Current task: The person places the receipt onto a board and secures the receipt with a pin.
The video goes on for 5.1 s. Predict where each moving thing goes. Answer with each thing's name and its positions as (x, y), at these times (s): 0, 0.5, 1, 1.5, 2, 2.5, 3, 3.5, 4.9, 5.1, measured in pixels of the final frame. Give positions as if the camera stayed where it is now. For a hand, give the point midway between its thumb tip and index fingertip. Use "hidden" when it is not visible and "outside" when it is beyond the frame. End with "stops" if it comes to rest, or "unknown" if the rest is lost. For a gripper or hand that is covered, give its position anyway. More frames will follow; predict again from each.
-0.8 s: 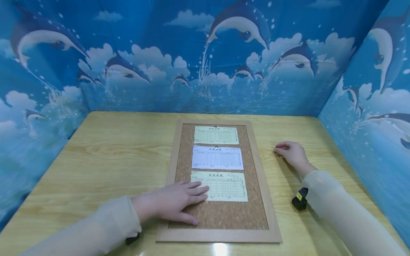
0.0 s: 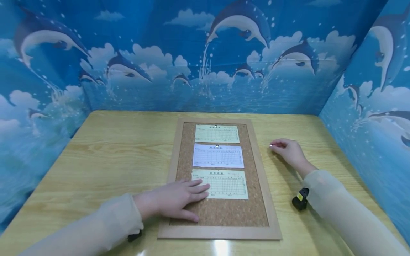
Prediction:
small metal thumbtack: (270, 146) (261, 149) (253, 150) (244, 153) (238, 156) (233, 159) (229, 161) (226, 163) (218, 167) (218, 169)
right hand: (270, 145) (261, 148) (252, 150) (244, 153) (237, 157) (233, 160) (228, 162) (224, 163) (217, 168) (217, 169)

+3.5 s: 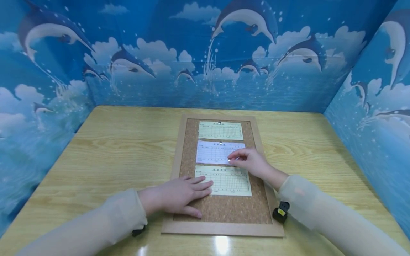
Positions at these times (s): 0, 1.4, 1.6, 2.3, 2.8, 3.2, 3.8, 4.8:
small metal thumbtack: (229, 160) (222, 164) stops
right hand: (228, 161) (221, 165) stops

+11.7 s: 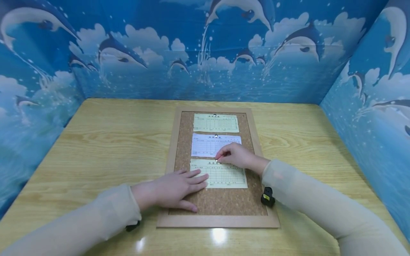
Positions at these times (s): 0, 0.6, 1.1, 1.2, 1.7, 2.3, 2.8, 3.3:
right hand: (216, 160) (216, 161) (216, 167) stops

